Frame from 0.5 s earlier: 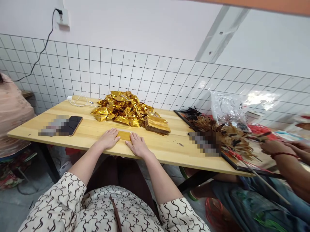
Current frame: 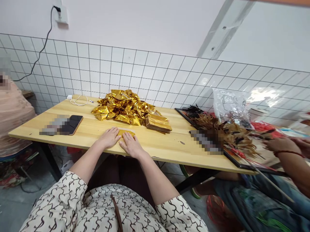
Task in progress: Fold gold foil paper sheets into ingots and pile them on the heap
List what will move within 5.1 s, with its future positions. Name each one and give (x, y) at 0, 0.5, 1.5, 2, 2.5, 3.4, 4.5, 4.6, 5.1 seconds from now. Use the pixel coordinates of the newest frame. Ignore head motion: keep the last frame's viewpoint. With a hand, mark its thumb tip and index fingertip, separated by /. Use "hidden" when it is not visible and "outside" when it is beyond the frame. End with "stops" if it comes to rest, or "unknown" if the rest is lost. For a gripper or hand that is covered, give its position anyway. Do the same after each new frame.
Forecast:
left hand: (120, 136)/(119, 130) (123, 138)/(123, 133) (118, 134)/(116, 134) (116, 134)/(116, 127) (116, 134)/(117, 128) (116, 135)/(119, 125) (113, 133)/(118, 132) stops
right hand: (118, 140)/(121, 134) (117, 141)/(121, 133) (130, 132)/(130, 128) (129, 134)/(129, 128) (131, 136)/(129, 128) (132, 136)/(128, 126) (132, 136)/(126, 131) (132, 136)/(126, 133) (133, 137)/(127, 137)

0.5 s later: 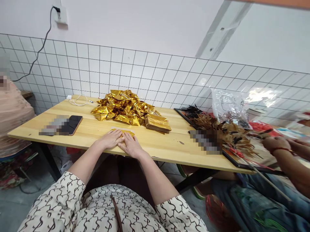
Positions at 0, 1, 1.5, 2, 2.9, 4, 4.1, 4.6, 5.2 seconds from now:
left hand: (123, 138)/(122, 133) (117, 134)/(115, 134) (116, 134)/(116, 127) (116, 134)/(117, 128) (116, 135)/(119, 125) (112, 133)/(118, 133) (112, 134)/(117, 133) (112, 134)/(117, 135) (119, 141)/(117, 140)
right hand: (117, 141)/(121, 133) (129, 132)/(129, 128) (129, 135)/(129, 128) (131, 136)/(129, 128) (132, 137)/(128, 126) (132, 136)/(126, 131) (132, 136)/(126, 133) (133, 137)/(127, 137) (122, 141)/(124, 139)

